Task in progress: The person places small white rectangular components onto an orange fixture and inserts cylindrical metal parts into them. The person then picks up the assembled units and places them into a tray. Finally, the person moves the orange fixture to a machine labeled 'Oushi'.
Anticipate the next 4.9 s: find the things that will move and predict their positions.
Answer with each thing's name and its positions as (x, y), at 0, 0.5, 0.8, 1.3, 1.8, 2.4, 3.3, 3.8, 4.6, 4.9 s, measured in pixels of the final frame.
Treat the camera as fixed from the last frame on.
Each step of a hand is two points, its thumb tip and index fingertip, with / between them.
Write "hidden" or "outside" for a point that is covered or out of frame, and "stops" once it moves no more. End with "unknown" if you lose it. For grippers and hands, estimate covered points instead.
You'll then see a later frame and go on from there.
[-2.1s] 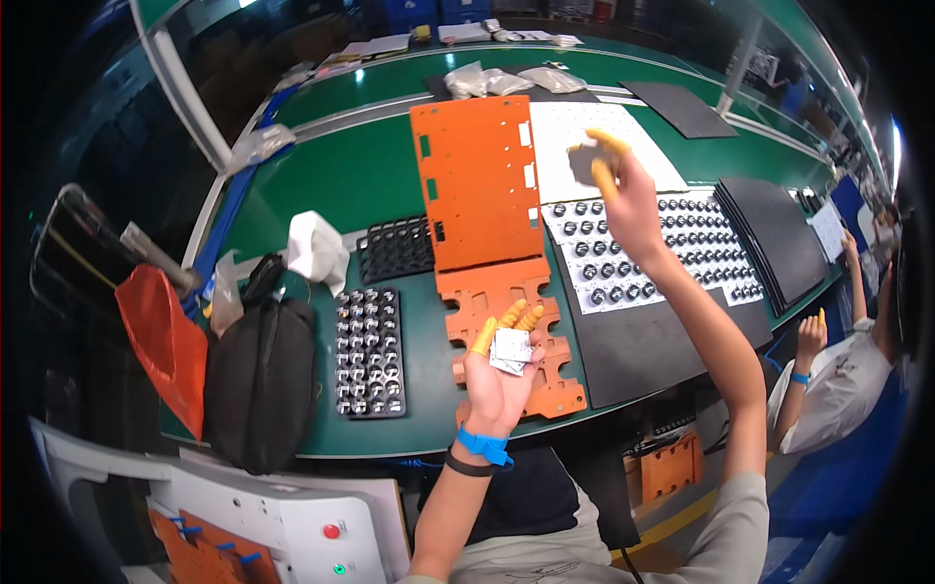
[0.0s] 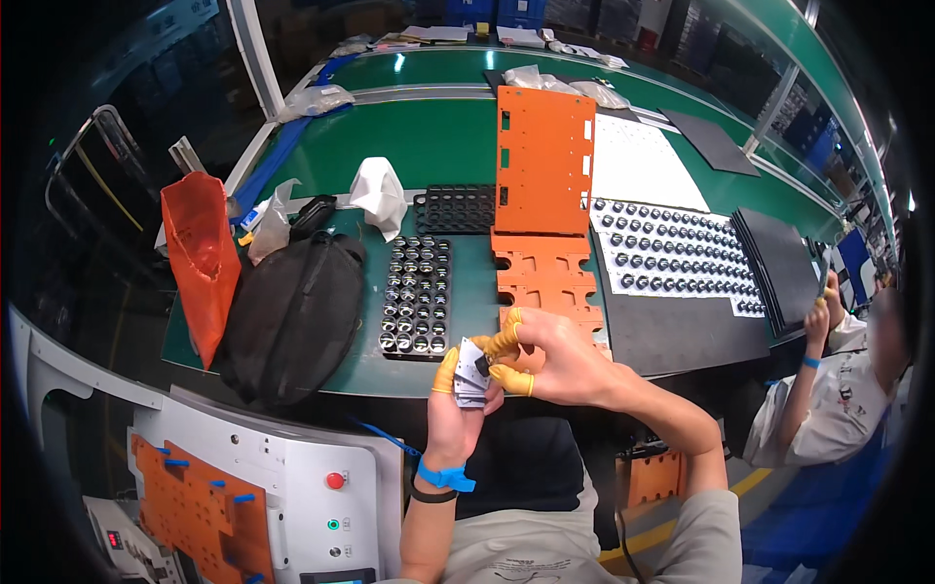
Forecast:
stack of white plates: (469, 383) (493, 380) (510, 381) (534, 365) (528, 349) (522, 351) (459, 388) (464, 384) (469, 386) (474, 393)
white square plate: (473, 362) (509, 368) (531, 373) (561, 357) (594, 278) (577, 267) stops
white square plate: hidden hidden hidden hidden hidden hidden hidden (468, 367) (500, 369) (512, 382)
black cylindrical metal part: (484, 365) (516, 375) (534, 377) (562, 360) hidden hidden hidden hidden hidden hidden
black cylindrical metal part: hidden hidden hidden hidden hidden hidden hidden (461, 275) (505, 377) (514, 383)
left hand: (448, 349)/(488, 342) (496, 361)/(507, 341) (517, 365)/(523, 343) (540, 346)/(546, 328) (532, 330)/(537, 310) (523, 330)/(537, 316) (446, 372)/(458, 342) (436, 355)/(465, 332) (474, 369)/(483, 347) (498, 384)/(497, 360)
right hand: (496, 372)/(497, 352) (531, 383)/(526, 363) (544, 387)/(541, 362) (563, 378)/(570, 343) (594, 288)/(603, 284) (588, 270)/(594, 285) (434, 271)/(443, 265) (465, 288)/(472, 276) (518, 387)/(511, 366) (525, 397)/(522, 371)

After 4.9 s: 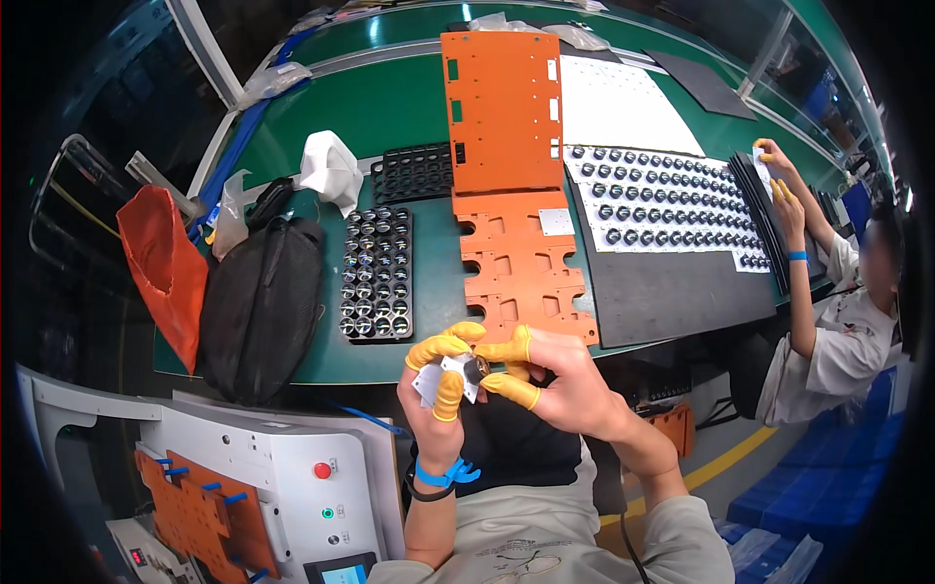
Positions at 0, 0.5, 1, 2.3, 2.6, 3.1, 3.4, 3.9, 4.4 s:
stack of white plates: (430, 384) (446, 372) (508, 355) (468, 346) (450, 365) (409, 385) (405, 389) (414, 387) (453, 386)
white square plate: (463, 375) (486, 367) (554, 352) (560, 264) stops
white square plate: hidden hidden hidden hidden hidden (403, 352) (386, 362) (414, 354) (466, 362)
black cylindrical metal part: (476, 369) (496, 362) (557, 344) hidden hidden hidden hidden hidden hidden
black cylindrical metal part: hidden hidden hidden hidden hidden hidden hidden (418, 268) (483, 362)
left hand: (453, 375)/(457, 344) (468, 363)/(476, 339) (533, 341)/(533, 323) (458, 317)/(473, 310) (446, 382)/(445, 330) (368, 361)/(408, 321) (342, 371)/(407, 326) (378, 369)/(418, 320) (496, 397)/(449, 329)
right hand: (491, 384)/(486, 355) (502, 385)/(505, 343) (550, 358)/(564, 324) (562, 259)/(593, 284) (565, 255)/(593, 267) (406, 250)/(420, 242) (385, 233)/(403, 225) (416, 282)/(438, 263) (498, 376)/(486, 346)

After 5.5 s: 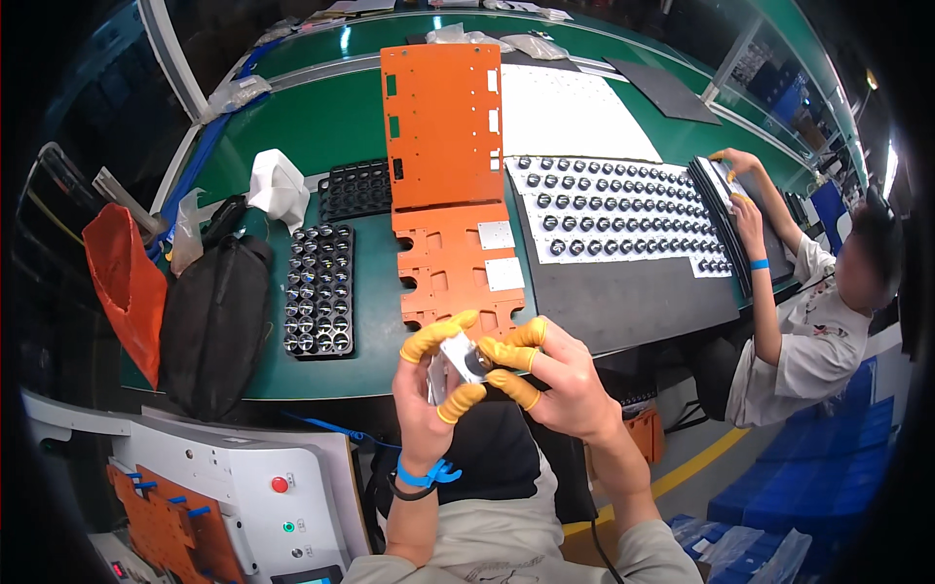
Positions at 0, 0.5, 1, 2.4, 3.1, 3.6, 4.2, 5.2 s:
stack of white plates: (437, 380) (497, 365) (437, 355) (395, 377) (342, 400) (321, 417) (343, 407) (359, 432)
white square plate: (462, 358) (526, 333) (525, 317) (514, 318) stops
white square plate: hidden hidden hidden (392, 345) (337, 367) (314, 384) (348, 370) (378, 378)
black cylindrical metal part: (478, 362) (538, 331) hidden hidden hidden hidden hidden hidden
black cylindrical metal part: hidden hidden hidden hidden hidden hidden (340, 224) (393, 379)
left hand: (488, 392)/(454, 331) (542, 356)/(504, 308) (417, 324)/(440, 296) (358, 340)/(397, 302) (302, 383)/(323, 345) (280, 399)/(301, 358) (317, 384)/(330, 344) (418, 403)/(361, 378)
right hand: (493, 384)/(489, 349) (535, 337)/(548, 312) (538, 317)/(545, 327) (530, 319)/(550, 332) (350, 255)/(358, 226) (336, 237)/(341, 216) (340, 228)/(346, 214) (407, 396)/(397, 367)

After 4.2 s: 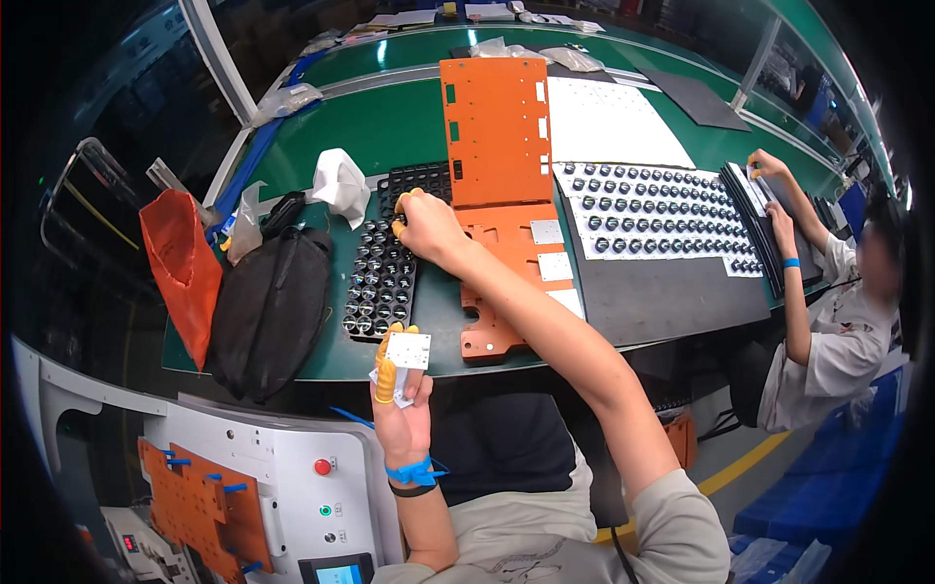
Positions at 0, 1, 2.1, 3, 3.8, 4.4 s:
stack of white plates: (400, 385) (419, 404) (442, 388) (483, 392) (442, 332) (439, 347)
white square plate: (408, 350) (442, 354) (472, 351) (529, 378) (467, 319) hidden
black cylindrical metal part: (399, 220) (455, 354) (487, 354) (522, 370) hidden hidden
left hand: (378, 362)/(391, 327) (476, 378)/(425, 352) (496, 378)/(445, 337) (537, 380)/(512, 348) (460, 316)/(442, 323) (464, 342)/(448, 335)
right hand: (399, 224)/(404, 212) (467, 370)/(460, 343) (492, 373)/(484, 334) (531, 377)/(529, 348) (558, 362)/(560, 345) (459, 347)/(457, 322)

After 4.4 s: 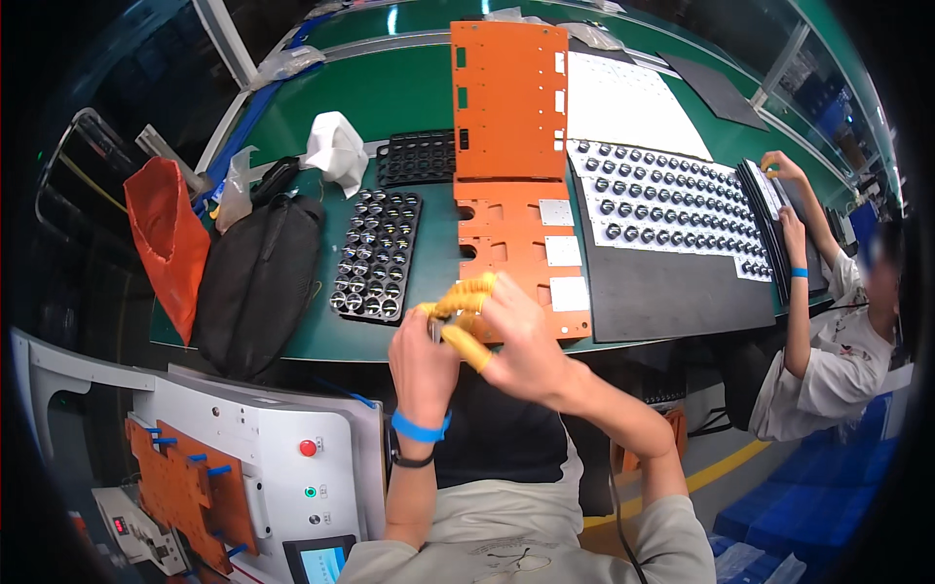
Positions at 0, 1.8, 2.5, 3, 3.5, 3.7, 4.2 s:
stack of white plates: (434, 328) (476, 378) (478, 387) (477, 391) (486, 392) stops
white square plate: hidden (486, 363) (501, 362) (506, 364) (517, 362) (520, 364) (524, 369)
black cylindrical metal part: hidden (495, 352) (509, 362) (516, 367) (526, 368) stops
left hand: (461, 324)/(444, 316) (462, 369)/(485, 317) (517, 394)/(482, 343) (525, 395)/(488, 355) (534, 397)/(496, 359) stops
right hand: (456, 333)/(454, 306) (512, 370)/(500, 329) (529, 377)/(519, 343) (534, 384)/(521, 347) (546, 386)/(532, 350) (546, 390)/(534, 351) (537, 392)/(529, 350)

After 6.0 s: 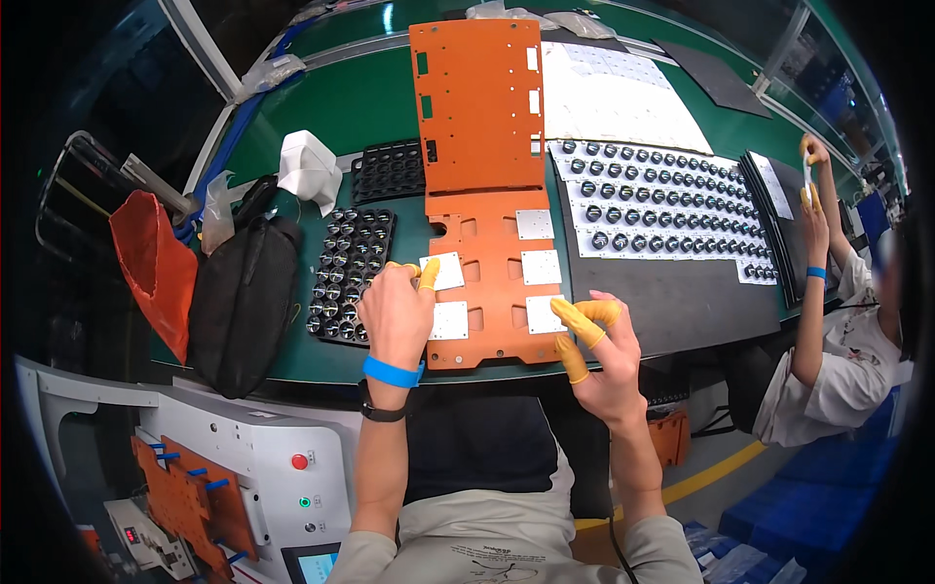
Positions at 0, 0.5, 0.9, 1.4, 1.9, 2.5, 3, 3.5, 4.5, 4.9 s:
white square plate: hidden hidden (354, 389) (325, 399) (345, 382) (379, 384) (387, 382) (419, 408) (444, 296) (433, 242)
black cylindrical metal part: hidden hidden hidden hidden (366, 385) (395, 384) (395, 386) (418, 401) hidden hidden
left hand: (430, 268)/(411, 279) (439, 270)/(420, 278) (384, 375)/(378, 351) (310, 411)/(318, 362) (308, 382)/(365, 331) (360, 393)/(391, 322) (355, 390)/(401, 328) (376, 389)/(428, 358) (428, 296)/(416, 290) (417, 244)/(401, 255)
right hand: (559, 336)/(556, 307) (496, 356)/(483, 327) (365, 290)/(364, 267) (348, 306)/(355, 297) (382, 399)/(376, 374) (412, 401)/(403, 373) (415, 420)/(397, 372) (447, 417)/(418, 393) (523, 346)/(532, 318) (546, 349)/(548, 328)

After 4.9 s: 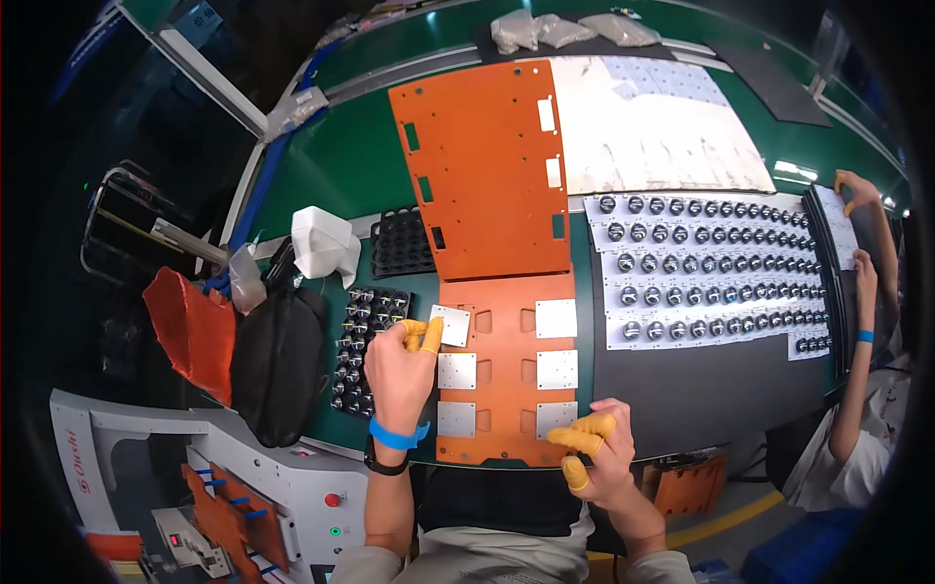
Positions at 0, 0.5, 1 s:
white square plate: (450, 326) (458, 323) (465, 308)
right hand: (547, 457)/(554, 434) (534, 479)/(537, 459) (525, 195)/(593, 146)

